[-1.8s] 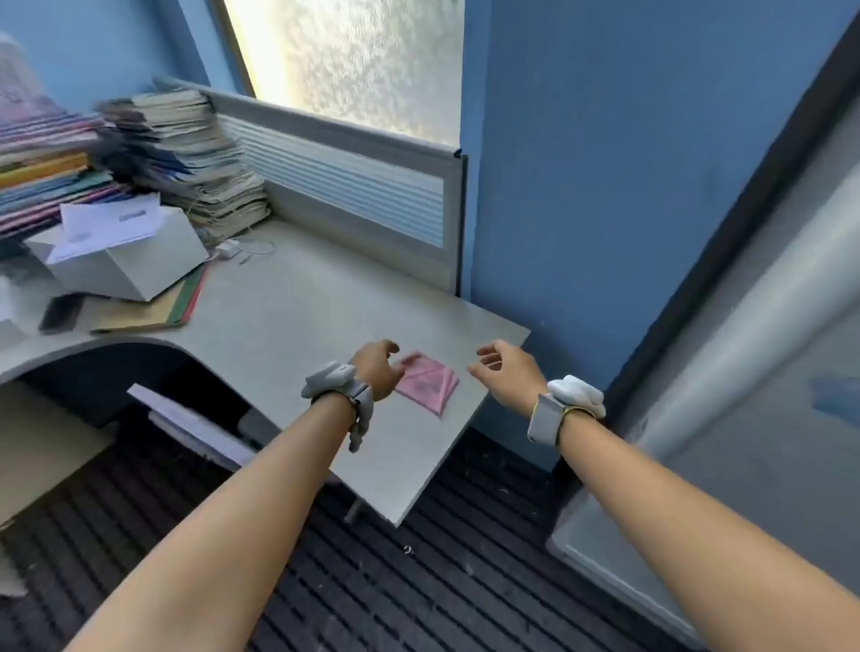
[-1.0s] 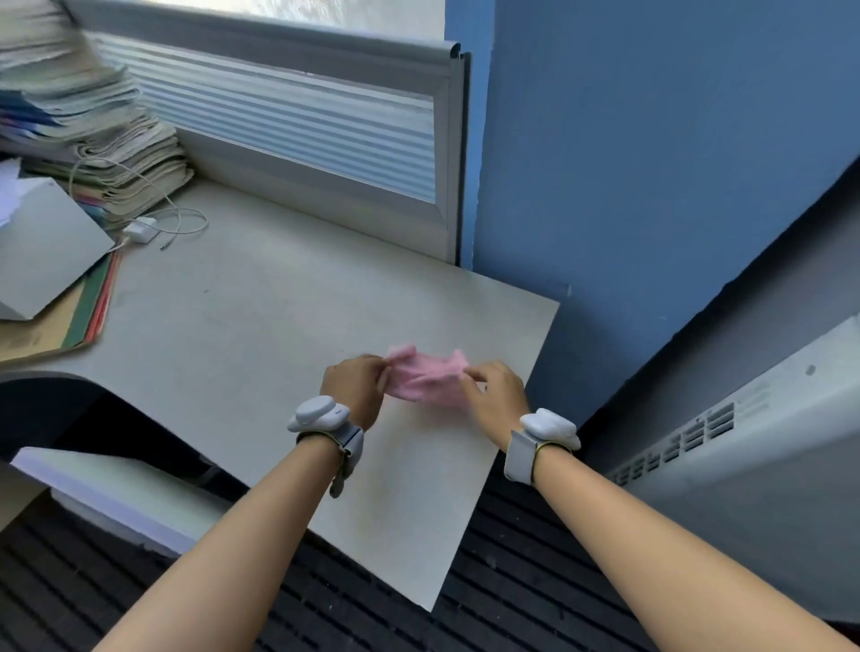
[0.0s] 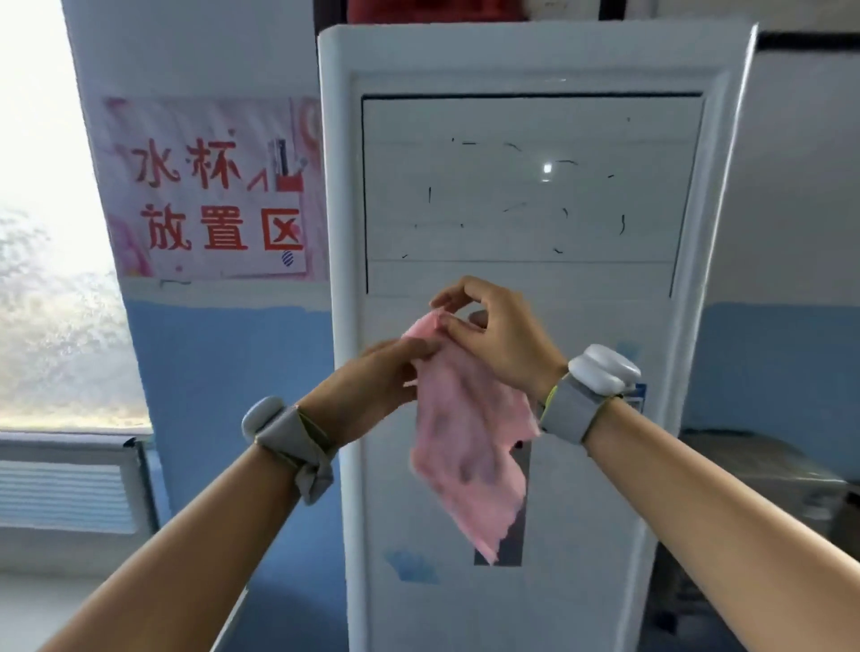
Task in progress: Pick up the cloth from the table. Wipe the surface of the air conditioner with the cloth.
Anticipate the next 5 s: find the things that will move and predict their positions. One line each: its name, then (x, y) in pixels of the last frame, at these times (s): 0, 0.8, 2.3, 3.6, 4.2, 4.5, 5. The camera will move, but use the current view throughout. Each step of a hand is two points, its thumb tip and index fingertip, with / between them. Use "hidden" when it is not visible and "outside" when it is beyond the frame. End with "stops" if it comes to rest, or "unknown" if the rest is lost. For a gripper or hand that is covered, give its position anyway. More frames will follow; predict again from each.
pink cloth: (466, 437) (426, 200) (445, 165) (603, 168) (612, 179) (603, 143) (606, 162)
left hand: (442, 342)/(466, 349) (395, 156)/(413, 168) (498, 173)/(450, 134) (641, 205)/(645, 155) (631, 222)/(654, 164) (649, 176)/(637, 127) (615, 192)/(627, 153)
right hand: (441, 317)/(433, 308) (624, 178)/(632, 153) (658, 170)/(719, 125) (661, 184)/(732, 125) stops

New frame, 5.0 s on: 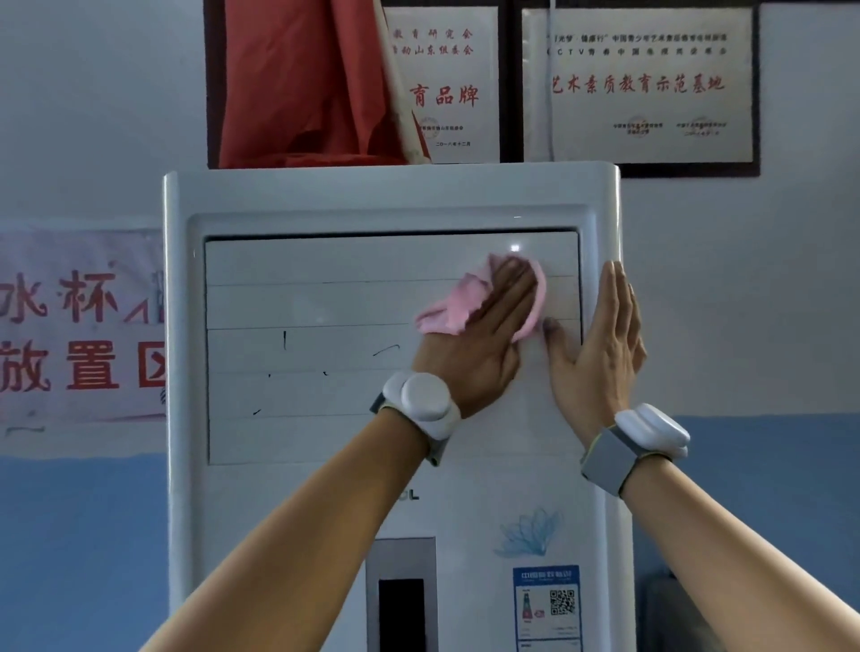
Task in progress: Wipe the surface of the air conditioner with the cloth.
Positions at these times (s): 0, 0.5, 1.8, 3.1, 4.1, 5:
pink cloth: (484, 298) (460, 345) (331, 387) (258, 428) (274, 422) (393, 412)
left hand: (502, 329)/(511, 286) (488, 375)/(491, 324) (369, 416)/(359, 353) (305, 438)/(285, 396) (338, 424)/(310, 373) (422, 446)/(419, 392)

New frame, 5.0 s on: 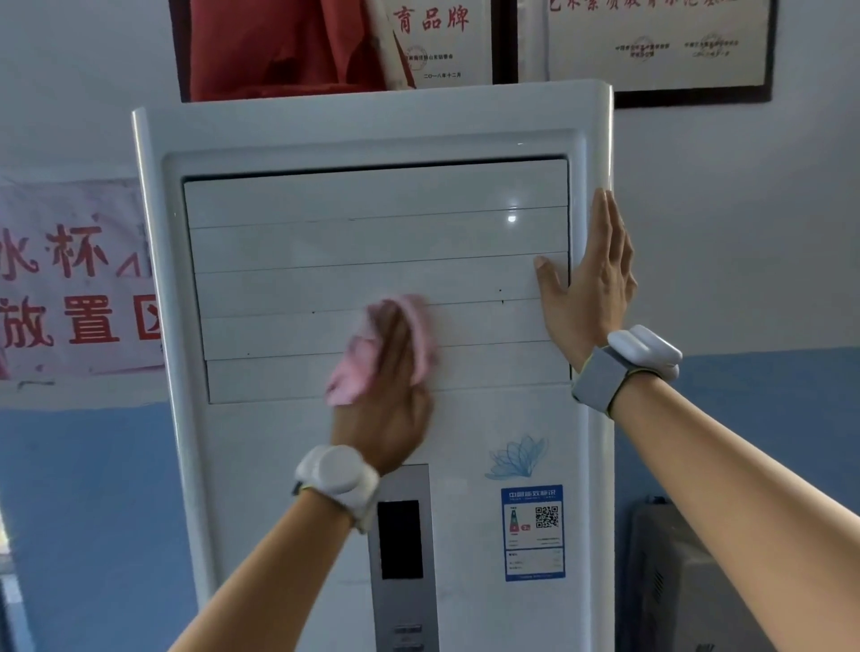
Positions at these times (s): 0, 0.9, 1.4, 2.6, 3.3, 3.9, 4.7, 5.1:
pink cloth: (383, 350) (433, 339) (479, 340) (319, 358) (283, 377) (242, 369) (286, 358) (303, 362)
left hand: (411, 380)/(408, 331) (473, 369)/(465, 314) (512, 383)/(527, 319) (364, 392)/(361, 329) (333, 389)/(316, 340) (306, 373)/(272, 321) (338, 367)/(315, 315) (359, 364)/(325, 314)
right hand: (545, 256)/(607, 191) (543, 258)/(606, 189) (541, 259)/(598, 192) (544, 263)/(603, 195) (507, 284)/(591, 200) (489, 323)/(573, 199) stops

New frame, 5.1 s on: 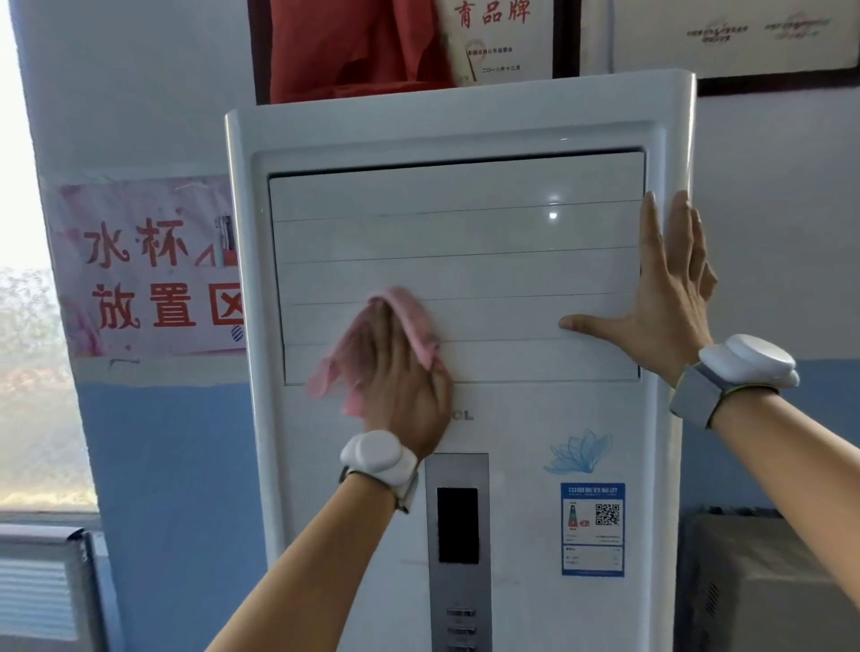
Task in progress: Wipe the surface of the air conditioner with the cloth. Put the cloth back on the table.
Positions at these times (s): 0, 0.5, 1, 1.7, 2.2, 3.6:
pink cloth: (376, 350) (453, 305) (533, 324) (548, 329) (358, 470) outside
left hand: (429, 353)/(396, 304) (509, 333)/(495, 268) (568, 375)/(584, 307) (563, 366)/(588, 317) (310, 399)/(336, 419) outside
right hand: (558, 319)/(654, 194) (567, 323)/(661, 194) (622, 312)/(663, 200) (614, 305)/(652, 214) (373, 398)/(360, 369) outside

